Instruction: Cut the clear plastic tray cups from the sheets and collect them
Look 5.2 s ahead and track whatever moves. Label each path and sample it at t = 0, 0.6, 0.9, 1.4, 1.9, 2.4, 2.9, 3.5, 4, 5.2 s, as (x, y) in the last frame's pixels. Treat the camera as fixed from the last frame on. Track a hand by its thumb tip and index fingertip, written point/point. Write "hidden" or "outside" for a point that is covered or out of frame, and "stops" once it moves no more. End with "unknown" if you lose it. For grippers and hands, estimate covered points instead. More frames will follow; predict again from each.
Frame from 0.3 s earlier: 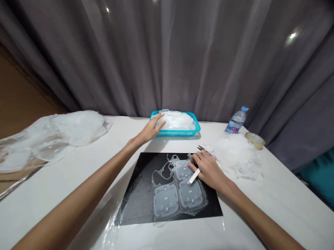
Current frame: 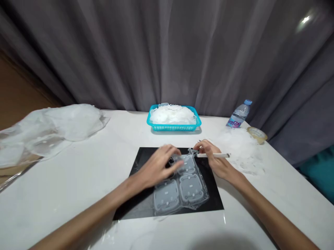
white flat craft knife: (213, 156) (209, 176) (208, 178) (209, 184) (213, 154) (227, 167) (186, 179) (199, 168) (193, 178) (197, 188)
clear plastic tray cup: (186, 165) (183, 165) (183, 166) (183, 166) (192, 150) (180, 156) (178, 158) (177, 163) (178, 170) (177, 165)
clear plastic tray cup: (192, 189) (187, 190) (187, 189) (187, 189) (187, 189) (187, 179) (186, 174) (189, 175) hidden (187, 177)
clear plastic tray cup: (166, 196) (162, 196) (163, 197) (163, 197) (163, 197) (164, 188) (166, 188) stops
left hand: (183, 162)/(181, 155) (185, 186)/(189, 164) (187, 182)/(189, 166) (186, 182)/(188, 165) (187, 181)/(185, 148) (189, 151)/(184, 151) (183, 153)/(179, 154) (186, 165)/(185, 158) (187, 158)/(181, 167) (184, 163)/(187, 154)
right hand: (202, 145)/(194, 153) (191, 176)/(191, 177) (190, 177)/(189, 179) (193, 177)/(190, 180) (199, 147)/(196, 148) (201, 154)/(194, 157) (181, 171)/(184, 172) (192, 159)/(190, 150) (191, 163)/(185, 163) (185, 173)/(194, 178)

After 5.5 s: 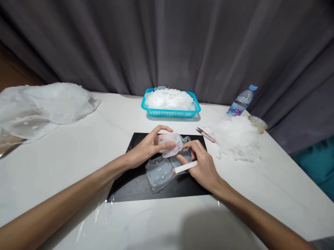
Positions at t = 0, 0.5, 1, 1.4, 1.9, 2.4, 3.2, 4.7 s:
white flat craft knife: (186, 167) (189, 164) (194, 162) (186, 162) (192, 162) (191, 156) (200, 160) (211, 168)
clear plastic moulding sheet: (169, 167) (170, 167) (172, 166) (173, 168) (175, 166) (181, 159) (181, 157) (177, 151)
clear plastic tray cup: (170, 144) (171, 145) (172, 145) (172, 151) (169, 151) (159, 175) (150, 168) hidden
clear plastic tray cup: (181, 161) (180, 163) (181, 163) (183, 167) (184, 166) (189, 166) (191, 163) (179, 162)
clear plastic tray cup: (160, 173) (162, 172) (163, 171) (165, 171) (165, 172) (175, 168) (173, 166) (164, 163)
left hand: (176, 143)/(173, 133) (178, 148)/(172, 133) (180, 148)/(172, 133) (179, 154)/(174, 139) (176, 156)/(175, 138) (168, 177)/(174, 156) (160, 175)/(162, 169) (174, 172)/(176, 158)
right hand: (179, 157)/(182, 151) (181, 152)/(182, 154) (181, 151)/(184, 153) (188, 152)/(187, 153) (181, 157)/(181, 157) (188, 155)/(188, 158) (190, 154)/(196, 156) (189, 169)/(188, 172)

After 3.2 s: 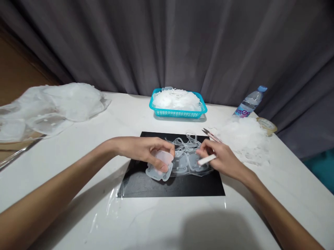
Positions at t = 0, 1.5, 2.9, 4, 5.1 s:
white flat craft knife: (207, 160) (218, 167) (212, 183) (236, 174) (198, 157)
clear plastic moulding sheet: (188, 156) (184, 150) (184, 150) (179, 145) (182, 153)
clear plastic tray cup: (197, 162) (187, 160) (187, 160) (192, 135) (179, 142)
clear plastic tray cup: (180, 164) (171, 161) hidden (172, 152) (177, 161)
left hand: (169, 172)/(171, 166) (181, 170)/(183, 156) (186, 169)/(189, 156) (188, 135)/(182, 137) (185, 149)/(185, 146)
right hand: (198, 153)/(203, 155) (197, 167)/(196, 170) (191, 169)/(191, 173) (210, 145)/(200, 150) (186, 151)/(187, 149)

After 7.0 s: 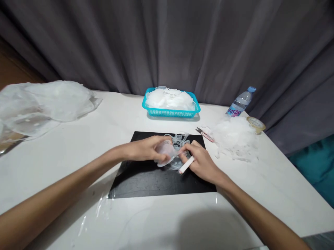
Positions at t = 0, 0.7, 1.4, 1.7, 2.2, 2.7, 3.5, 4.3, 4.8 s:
white flat craft knife: (186, 165) (207, 145) (185, 175) (181, 182) (182, 186) (208, 165) (202, 174) (209, 194) (201, 176)
clear plastic tray cup: (165, 153) (150, 156) (158, 147) (150, 91) hidden hidden hidden hidden hidden
clear plastic tray cup: (178, 162) (183, 155) (180, 156) (177, 158) stops
left hand: (169, 161)/(168, 154) (159, 164)/(158, 163) (168, 150)/(169, 146) (163, 96)/(160, 98) (165, 117)/(164, 112) (172, 163)/(177, 154) (177, 172)/(183, 157) (178, 171)/(183, 154) (178, 173)/(180, 145)
right hand: (180, 155)/(180, 157) (202, 147)/(201, 135) (180, 169)/(181, 164) (178, 165)/(178, 167) (178, 166)/(180, 169) (187, 160)/(185, 166) (184, 173)/(181, 174) (183, 175)/(177, 168) (183, 170)/(176, 167)

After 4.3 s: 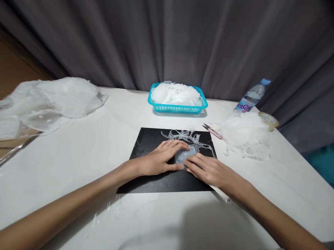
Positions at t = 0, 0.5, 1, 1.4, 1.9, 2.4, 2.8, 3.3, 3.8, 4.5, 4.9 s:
white flat craft knife: (218, 191) (210, 173) (211, 178) (215, 163) (221, 159) (194, 172) (204, 160) (203, 169) (208, 165) (208, 157) (202, 164)
clear plastic moulding sheet: (186, 140) (186, 140) (178, 138) (180, 141) (189, 145) (184, 137) (183, 139) (181, 137) stops
clear plastic tray cup: (184, 155) (184, 155) (182, 147) (190, 144) (186, 146) (181, 147) (178, 152) (176, 151) (178, 151) (179, 161) (177, 160)
left hand: (186, 168)/(190, 151) (185, 169)/(187, 140) (188, 157)/(185, 166) (179, 161)/(174, 171) (189, 152)/(185, 138) (190, 152)/(184, 147) (185, 158)/(181, 151) (187, 152)/(185, 147) (188, 152)/(183, 147) (192, 164)/(185, 159) (189, 157)/(183, 159)
right hand: (190, 171)/(184, 165) (191, 167)/(184, 163) (191, 160)/(184, 153) (203, 143)/(197, 141) (198, 149)/(190, 142) (189, 154)/(193, 148) (200, 148)/(198, 143) (186, 159)/(193, 147) (189, 155)/(191, 145) (204, 148)/(201, 141) (190, 156)/(189, 155)

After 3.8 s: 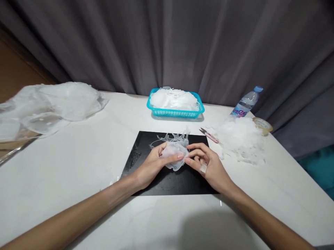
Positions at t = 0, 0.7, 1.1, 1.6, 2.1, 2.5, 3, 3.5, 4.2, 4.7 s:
white flat craft knife: (204, 168) (205, 161) (198, 167) (194, 178) (241, 136) (202, 157) (268, 124) (223, 147) (201, 175) (203, 182)
clear plastic moulding sheet: (176, 140) (178, 142) (178, 141) (180, 141) (196, 141) (190, 145) (250, 133) hidden hidden hidden
clear plastic tray cup: (175, 155) (175, 164) (174, 163) (174, 165) (174, 170) (175, 170) (177, 166) (178, 164) (180, 160) (186, 159)
left hand: (184, 155)/(180, 151) (188, 168)/(181, 163) (185, 160)/(180, 163) (187, 165)/(179, 167) (186, 171)/(181, 176) (185, 168)/(183, 174) (180, 151)/(189, 163) (173, 142)/(190, 157) (182, 156)/(186, 159) (183, 158)/(190, 158)
right hand: (185, 159)/(188, 149) (201, 152)/(198, 145) (187, 160)/(186, 159) (189, 163)/(189, 168) (228, 128)/(230, 130) (196, 148)/(195, 144) (265, 114)/(262, 115) (219, 134)/(219, 129) (191, 159)/(189, 155) (197, 159)/(191, 154)

